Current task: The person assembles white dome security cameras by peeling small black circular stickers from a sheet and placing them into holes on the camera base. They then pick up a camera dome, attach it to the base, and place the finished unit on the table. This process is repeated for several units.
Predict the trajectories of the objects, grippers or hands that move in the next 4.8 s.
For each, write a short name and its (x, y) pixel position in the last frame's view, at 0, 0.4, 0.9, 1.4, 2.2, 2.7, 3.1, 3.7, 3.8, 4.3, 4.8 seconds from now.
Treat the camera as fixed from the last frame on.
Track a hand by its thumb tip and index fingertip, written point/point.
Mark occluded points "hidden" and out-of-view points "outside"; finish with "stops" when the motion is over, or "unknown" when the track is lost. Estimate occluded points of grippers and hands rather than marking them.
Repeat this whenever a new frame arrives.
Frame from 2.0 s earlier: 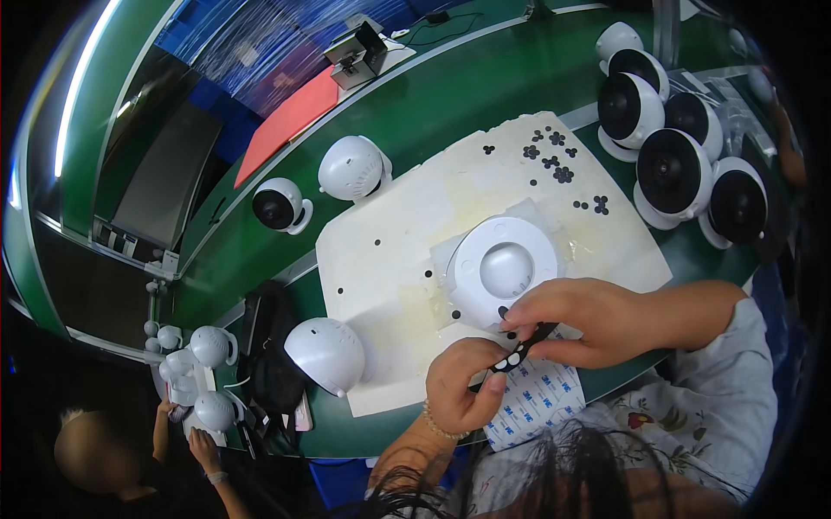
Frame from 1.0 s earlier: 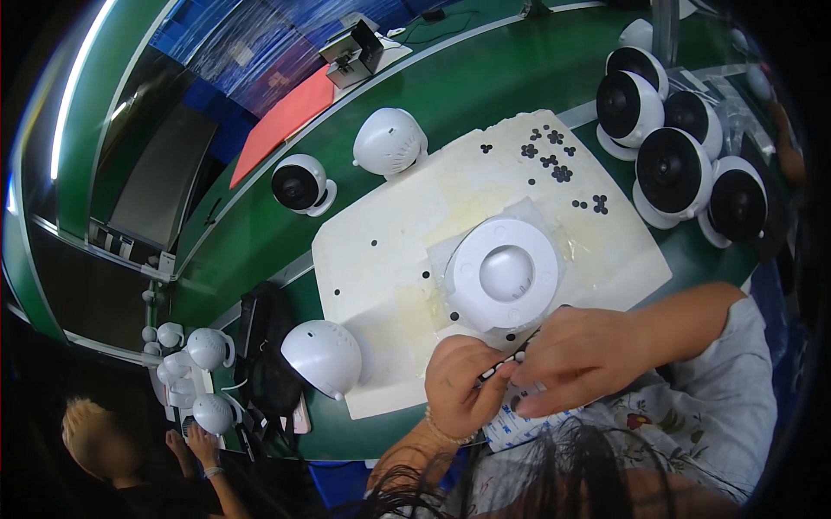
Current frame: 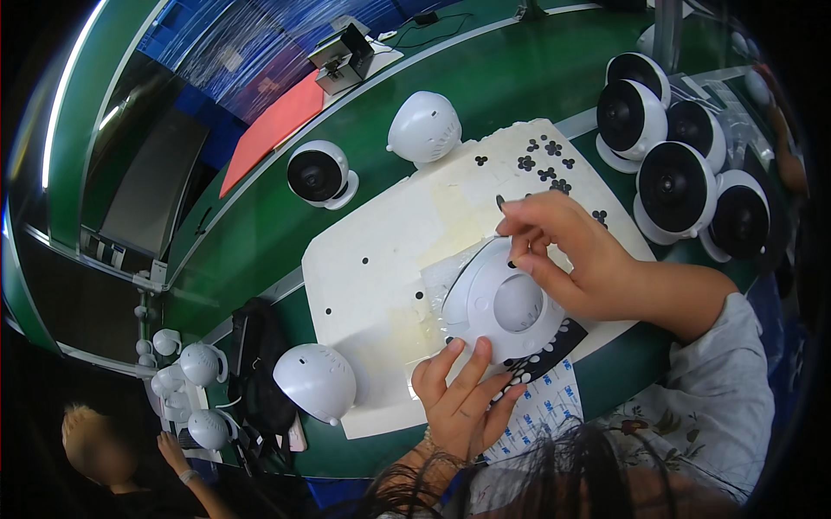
black sticker strip: (543, 356) (533, 365) (525, 365) (514, 373) (526, 364) (525, 366) (532, 360) (520, 364) (521, 365) (522, 361) (512, 368)
white dome camera: (508, 301) (493, 309) (484, 313) (475, 315) (487, 309) (490, 309) (497, 306) (482, 308) (484, 309) stops
white dome camera: (425, 128) (425, 128) (425, 128) (425, 128) (493, 78) (333, 271) (343, 289) stops
left hand: (514, 385)/(504, 377) (511, 387)/(498, 379) (510, 386)/(496, 378) (498, 389)/(484, 381) (504, 382)/(490, 376) (506, 383)/(490, 378) (510, 380)/(496, 374) (504, 380)/(490, 374) (505, 381)/(491, 375) (498, 378)/(484, 370) (499, 380)/(482, 376)
right hand: (536, 262)/(499, 207) (498, 299)/(464, 241) (491, 307)/(454, 285) (492, 325)/(450, 331) (472, 68)/(527, 24) (343, 288)/(309, 197) (445, 225)/(424, 167) (511, 309)/(470, 274) (512, 312)/(469, 283) (538, 329)/(531, 314) unknown

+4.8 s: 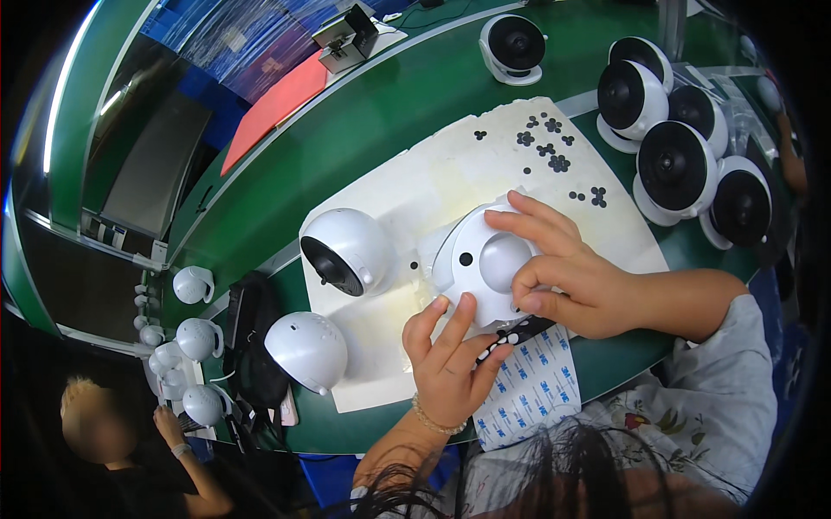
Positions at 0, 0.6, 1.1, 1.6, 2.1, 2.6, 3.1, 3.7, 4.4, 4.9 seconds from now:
black sticker strip: (518, 333) (511, 332) (511, 333) (510, 334) (522, 361) (530, 357) (527, 329) (531, 326) (539, 321) (540, 317)

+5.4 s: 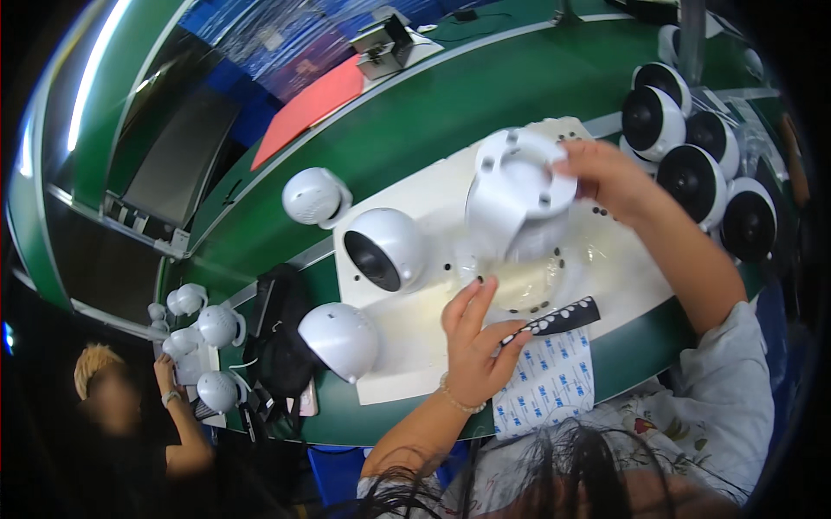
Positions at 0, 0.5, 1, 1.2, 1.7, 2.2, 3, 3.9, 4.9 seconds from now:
black sticker strip: (556, 320) (559, 327) (536, 342) (556, 336) (580, 342) (570, 353) (573, 344) (540, 359) (544, 349)
white dome camera: (519, 192) (488, 85) (642, 50) stops
white dome camera: (316, 197) (316, 197) (323, 171) (390, 122) (520, 244) (527, 264) stops
left hand: (522, 330)/(518, 320) (536, 332)/(538, 315) (545, 348)/(542, 334) (553, 348)/(549, 328) (555, 365)/(554, 346) (537, 367)/(538, 350) (532, 369)/(536, 352) (528, 363)/(520, 363) (530, 361)/(516, 365)
right hand: (555, 167)/(540, 169) (503, 135)/(498, 131) (365, 203)/(365, 186) (412, 152)/(414, 134) (553, 196)/(541, 203) (575, 365)/(569, 339) (575, 361)/(553, 327) (586, 375)/(569, 362) (578, 386)/(559, 390)

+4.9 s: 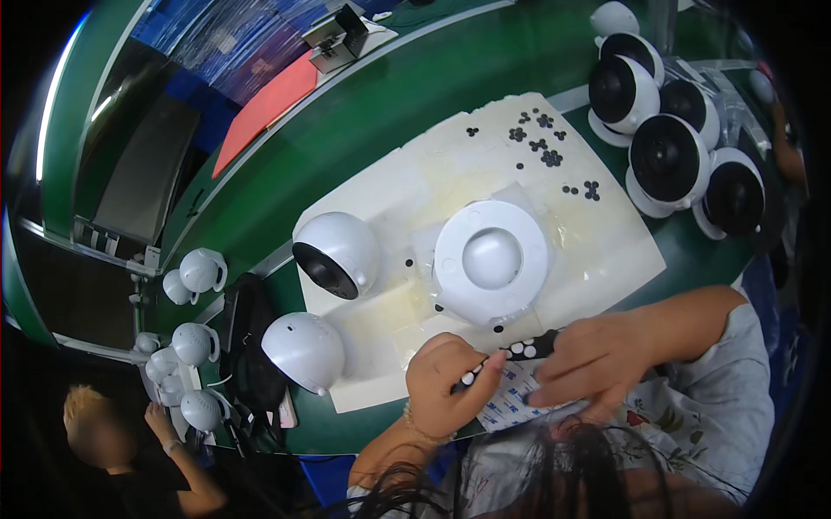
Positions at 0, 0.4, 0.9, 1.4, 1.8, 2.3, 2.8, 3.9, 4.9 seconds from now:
black sticker strip: (517, 352) (546, 340) (552, 341) (551, 340) (550, 341) (552, 336) (553, 342) (559, 351) (531, 347)
left hand: (502, 365)/(487, 371) (514, 360)/(506, 352) (519, 365)/(511, 355) (522, 363)/(514, 352) (523, 362)/(513, 352) (520, 355)/(512, 349) (518, 356)/(510, 349) (510, 369)/(505, 362) (503, 360)/(495, 352)
right hand: (555, 394)/(532, 406) (512, 212)/(482, 129) (511, 219)/(476, 149) (494, 257)/(448, 216) (486, 268)/(442, 233) (545, 298)/(536, 284) (535, 300)/(535, 291) (571, 371)/(553, 327) (564, 345)/(565, 337)

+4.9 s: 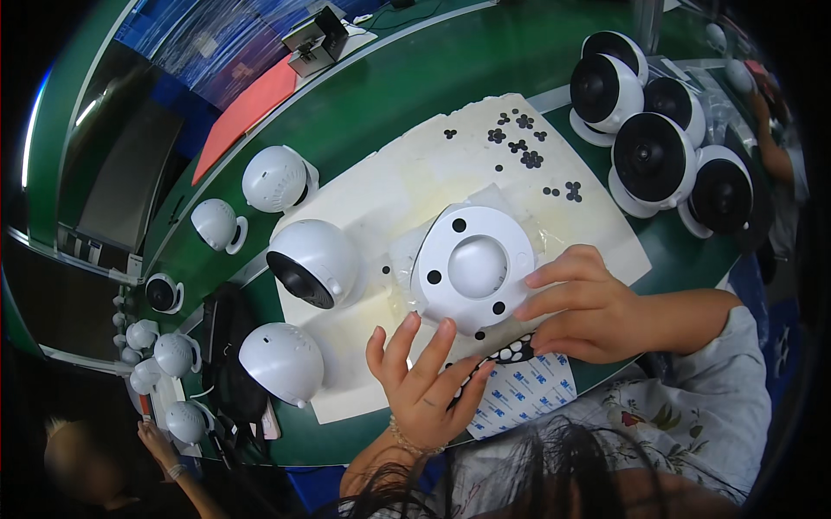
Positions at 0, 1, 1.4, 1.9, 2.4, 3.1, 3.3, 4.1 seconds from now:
black sticker strip: (512, 353) (521, 348) (528, 339) (528, 341) (526, 341) (511, 346) (508, 348) (510, 354)
white dome camera: (473, 266) (473, 263) (474, 256) (473, 258) (469, 174) (527, 10) stops
white dome camera: (278, 179) (278, 179) (278, 179) (278, 179) (278, 179) (409, 96) (409, 74) (433, 292)
right hand: (545, 350)/(546, 342) (555, 334)/(548, 328) (533, 258)/(525, 249) (542, 266)/(529, 253) (509, 129)/(493, 134) (411, 159)/(420, 142) (399, 133)/(407, 112) (465, 246)/(450, 217)

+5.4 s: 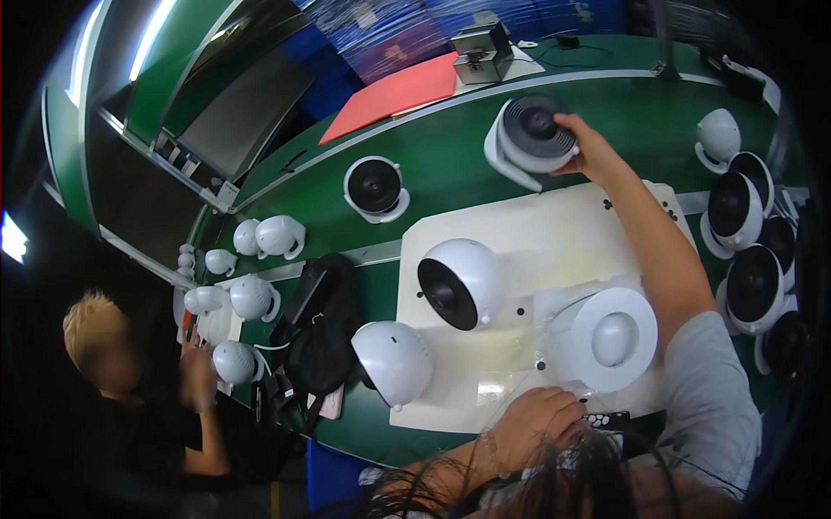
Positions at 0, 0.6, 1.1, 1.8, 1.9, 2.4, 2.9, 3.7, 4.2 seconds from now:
black sticker strip: (606, 420) (601, 425) (597, 428) (582, 427) (585, 426) (599, 436) (597, 423) (595, 425) (604, 409)
white dome camera: (532, 138) (419, 235) (412, 235) stops
left hand: (578, 430)/(574, 420) (580, 427)/(573, 420) (578, 430)/(572, 421) (564, 431)/(561, 427) (563, 432)/(562, 429) (566, 442)/(572, 437) (561, 437)/(564, 432) (563, 431)/(563, 427) (568, 422)/(567, 417)
right hand: (545, 116)/(535, 120) (481, 254)/(459, 219) (555, 137)/(531, 113) (607, 443)/(604, 414) (606, 440)/(602, 413) (627, 420)/(620, 410) (651, 410)/(645, 393) (629, 448)/(615, 461) (661, 327)/(673, 253)

